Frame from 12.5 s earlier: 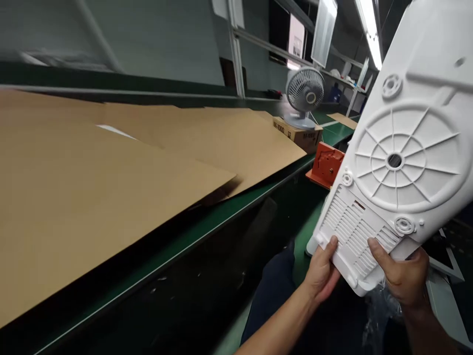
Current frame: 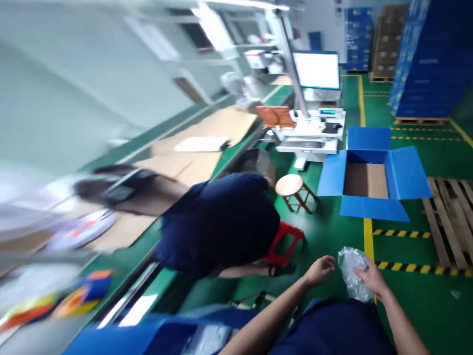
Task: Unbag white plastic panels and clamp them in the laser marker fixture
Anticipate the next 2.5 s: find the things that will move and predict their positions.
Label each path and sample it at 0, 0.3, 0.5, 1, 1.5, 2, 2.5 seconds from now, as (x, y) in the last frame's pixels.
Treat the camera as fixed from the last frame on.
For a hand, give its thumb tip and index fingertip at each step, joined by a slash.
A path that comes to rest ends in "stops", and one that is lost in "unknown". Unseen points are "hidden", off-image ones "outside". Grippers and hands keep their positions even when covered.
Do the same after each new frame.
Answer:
clear plastic bag: (356, 273) (342, 243) (334, 227) (296, 196) (286, 179) (278, 164) (263, 163)
left hand: (337, 271)/(337, 265) (320, 249)/(320, 247) (322, 235)/(318, 222) (293, 199)/(299, 194) (283, 181)/(289, 177) (271, 165)/(271, 164) (265, 166)/(267, 163)

